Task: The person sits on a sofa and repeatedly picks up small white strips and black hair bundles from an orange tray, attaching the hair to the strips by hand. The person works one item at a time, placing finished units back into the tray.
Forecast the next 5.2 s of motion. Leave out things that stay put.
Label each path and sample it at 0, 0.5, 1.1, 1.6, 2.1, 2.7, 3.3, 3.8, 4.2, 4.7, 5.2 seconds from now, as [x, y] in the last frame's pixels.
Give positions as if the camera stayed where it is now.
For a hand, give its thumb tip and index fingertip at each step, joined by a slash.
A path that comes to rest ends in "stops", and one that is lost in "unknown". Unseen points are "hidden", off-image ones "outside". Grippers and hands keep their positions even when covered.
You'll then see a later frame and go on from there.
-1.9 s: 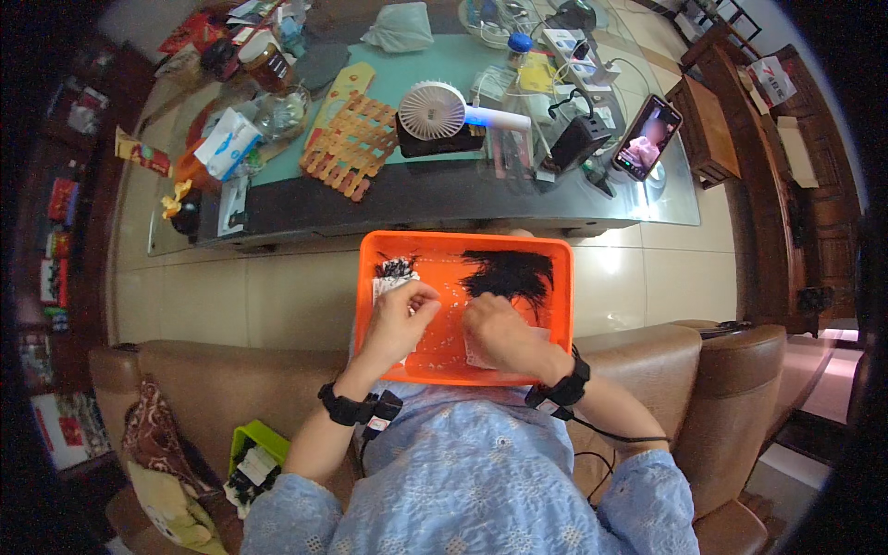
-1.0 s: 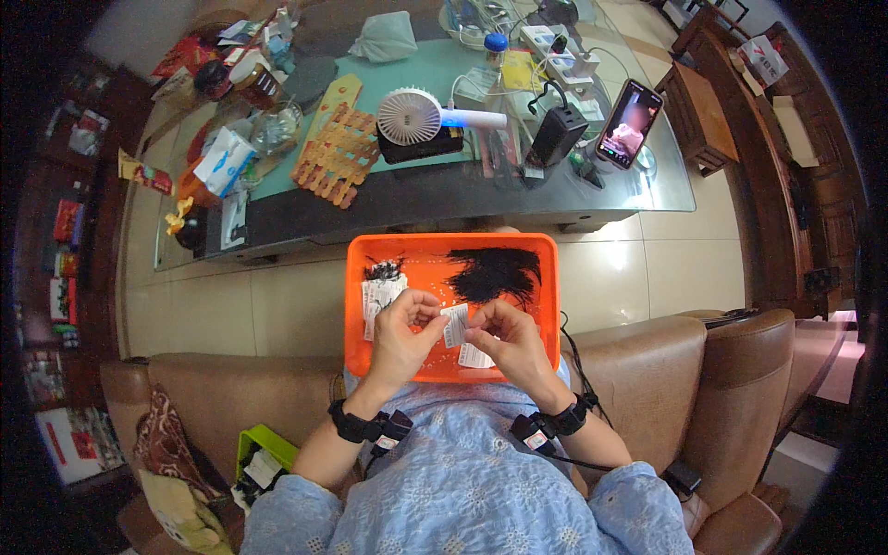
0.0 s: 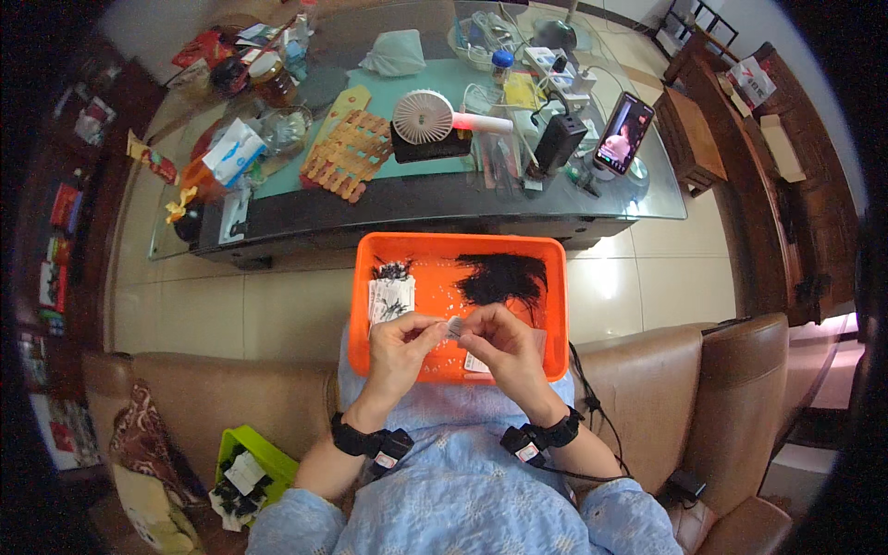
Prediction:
white paper tag: [452, 329] [452, 329] [452, 330] [464, 369] [455, 355] [465, 368] [468, 353] [469, 348] [471, 350] [463, 372] [465, 361]
thin black string: [457, 325] hidden hidden [445, 340] [441, 334] [438, 336] [446, 334] [444, 338] stops
left hand: [444, 327]/[445, 326] [438, 326]/[442, 323] [439, 327]/[441, 325] [427, 321]/[433, 322] [426, 320]/[429, 318] [417, 323]/[422, 313] [438, 337]/[434, 333] [434, 338]/[435, 339] [435, 341]/[435, 341] stops
right hand: [463, 336]/[461, 328] [457, 333]/[460, 332] [450, 335]/[455, 327] [447, 345]/[444, 337] [445, 338]/[438, 334] [451, 338]/[449, 344] [453, 340]/[448, 334] [446, 340]/[448, 331] [450, 339]/[453, 338] stops

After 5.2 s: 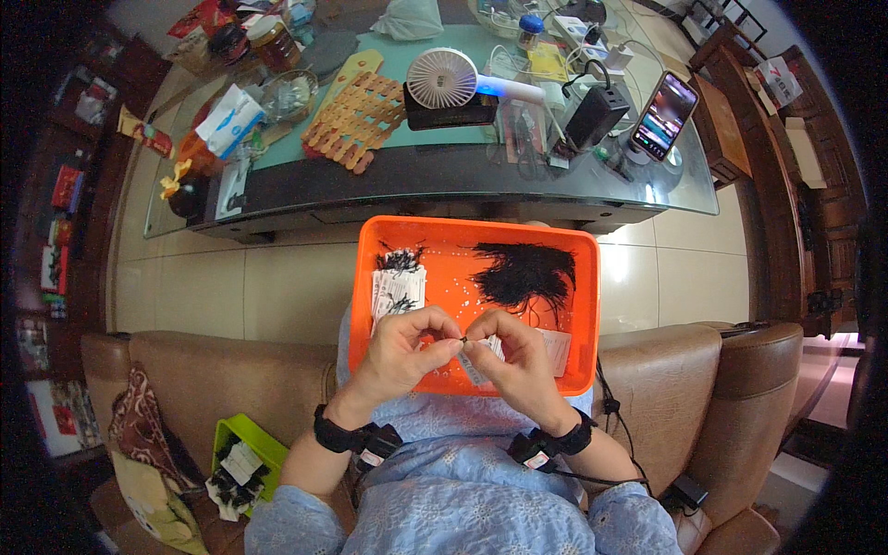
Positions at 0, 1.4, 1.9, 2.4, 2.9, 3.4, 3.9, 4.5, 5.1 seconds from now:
white paper tag: [480, 361] [445, 384] [456, 383] [442, 376] [417, 352] [394, 329] [394, 329] hidden hidden
thin black string: [463, 339] [470, 342] [466, 342] [443, 328] [420, 315] [398, 302] [398, 302] hidden hidden
left hand: [454, 343]/[456, 339] [455, 352]/[449, 315] [462, 352]/[452, 317] [444, 352]/[435, 324] [452, 327]/[448, 321] [476, 341]/[475, 317] [475, 344]/[474, 317] [457, 322]/[454, 318] [458, 317]/[455, 313]
right hand: [467, 348]/[472, 347] [485, 340]/[486, 335] [470, 349]/[473, 346] [456, 338]/[452, 337] [516, 295]/[509, 296] [535, 287]/[529, 291] [518, 309]/[517, 306] [524, 311]/[527, 307] [519, 308]/[520, 305]

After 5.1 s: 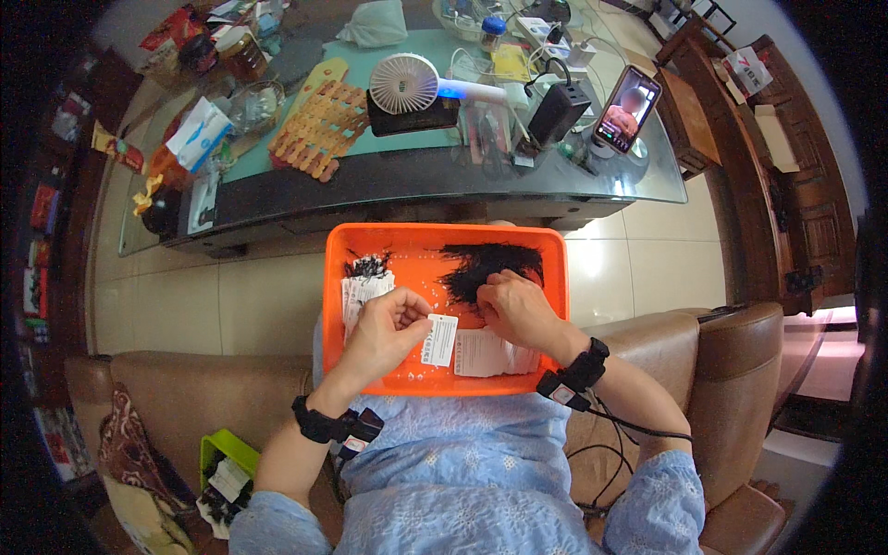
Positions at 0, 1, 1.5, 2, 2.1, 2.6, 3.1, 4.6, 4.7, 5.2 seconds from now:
white paper tag: [438, 340] [449, 322] [449, 326] [445, 330] [444, 327] [442, 330] [444, 378] [467, 350] [468, 353] [459, 365]
thin black string: hidden hidden hidden [451, 315] [448, 319] [442, 328] [437, 338] stops
left hand: [428, 321]/[425, 317] [436, 320]/[431, 314] [444, 332]/[449, 329] [433, 325]/[436, 319] [432, 324]/[437, 320] [433, 325]/[435, 323] [426, 335]/[429, 335] [429, 343]/[426, 339] stops
right hand: [489, 309]/[490, 306] [461, 330]/[468, 305] [452, 338]/[458, 320] [458, 334]/[451, 328] [455, 335]/[452, 331] [449, 337]/[453, 336] [447, 348]/[448, 342] [448, 345]/[442, 335] stops

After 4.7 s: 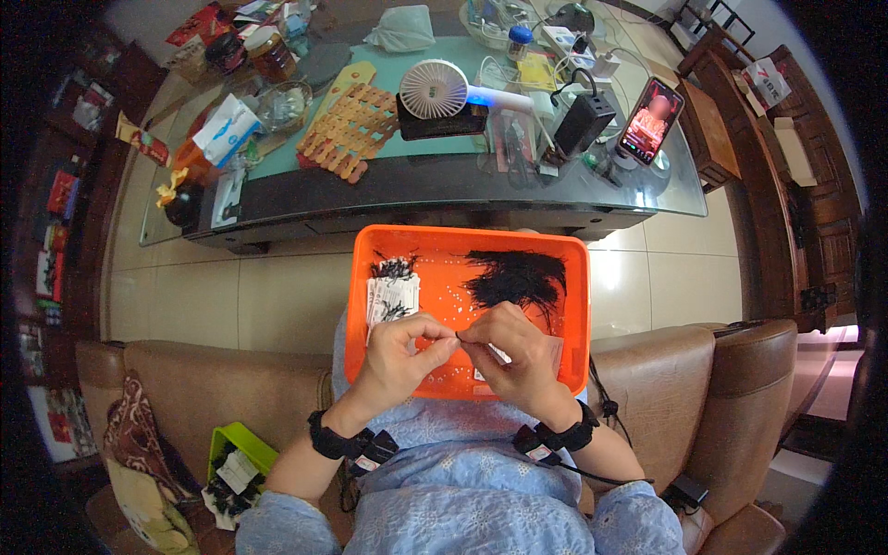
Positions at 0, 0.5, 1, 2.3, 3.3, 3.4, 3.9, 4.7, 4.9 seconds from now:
white paper tag: [490, 357] [480, 368] [481, 365] [466, 376] [450, 389] [457, 389] [461, 387] hidden hidden
left hand: [451, 343]/[449, 343] [451, 345]/[453, 341] [449, 337]/[452, 337] [454, 346]/[458, 339] [457, 354]/[453, 322] [458, 355]/[454, 323] [463, 361]/[455, 327] [409, 351]/[406, 349] [424, 360]/[418, 359]
right hand: [471, 345]/[468, 337] [467, 349]/[462, 341] [476, 333]/[473, 336] [477, 349]/[473, 341] [481, 337]/[483, 336] [481, 337]/[482, 336] [469, 354]/[472, 353] [440, 367]/[439, 347] [435, 378]/[432, 355]

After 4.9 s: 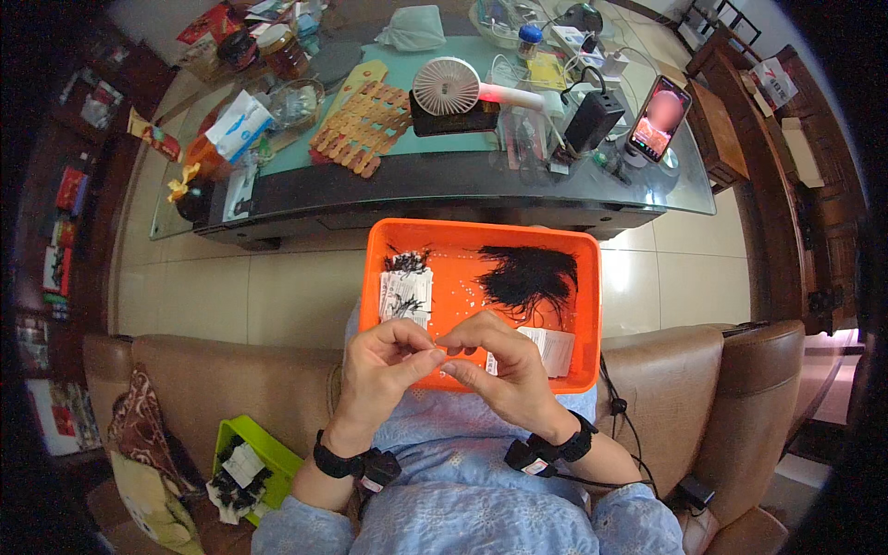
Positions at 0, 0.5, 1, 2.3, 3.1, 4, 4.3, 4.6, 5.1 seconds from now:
orange plastic tray: [480, 305] [480, 305] [480, 305] [480, 305] [480, 305] [476, 291] [485, 271] [482, 259] [481, 256]
left hand: [437, 351]/[431, 350] [445, 362]/[438, 356] [451, 365]/[449, 359] [448, 345]/[454, 344] [450, 346]/[446, 349] [374, 295]/[368, 287] [372, 286]/[367, 278] [374, 273]/[370, 266] [366, 284]/[362, 272]
right hand: [447, 370]/[445, 346] [455, 371]/[461, 357] [460, 379]/[467, 366] [467, 347]/[454, 345] [464, 344]/[451, 346] [563, 305]/[570, 292] [581, 279]/[585, 267] [581, 258]/[582, 248] [589, 242]/[587, 237]

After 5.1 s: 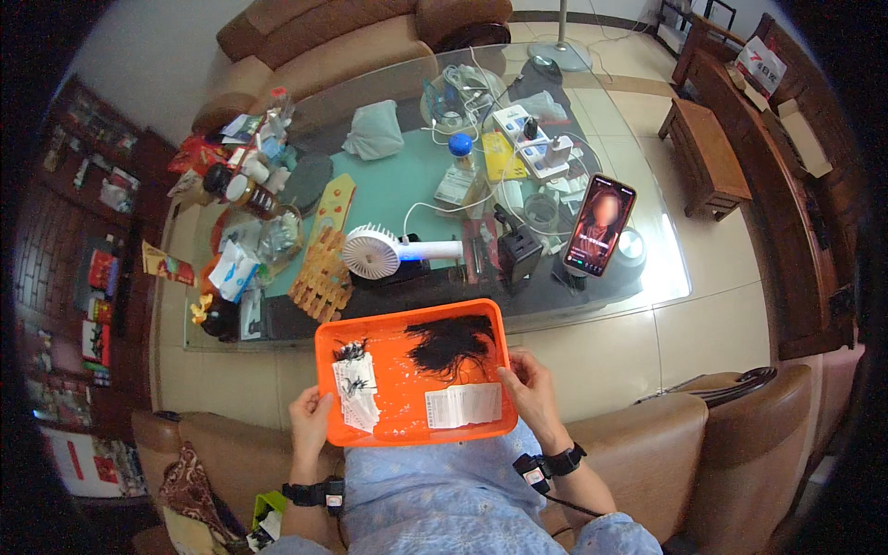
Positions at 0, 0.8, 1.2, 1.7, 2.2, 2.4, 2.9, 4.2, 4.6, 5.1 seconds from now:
white paper tag: hidden hidden hidden hidden hidden hidden hidden [431, 398] [427, 386] [402, 386]
left hand: [329, 397]/[328, 387] [331, 387]/[333, 378] [342, 378]/[343, 370] [327, 373]/[328, 365] [357, 392]/[360, 383] [391, 403]/[393, 392] [415, 397]/[415, 380] [421, 389]/[423, 382] [419, 390]/[420, 391] [396, 382]/[396, 387]
right hand: [498, 369]/[501, 361] [498, 365]/[502, 357] [523, 353]/[524, 353] [517, 348]/[523, 346] [452, 393]/[461, 389] [449, 394]/[457, 387] [448, 394]/[449, 379] [440, 397]/[444, 388] [427, 389]/[432, 382] [467, 352]/[467, 347]

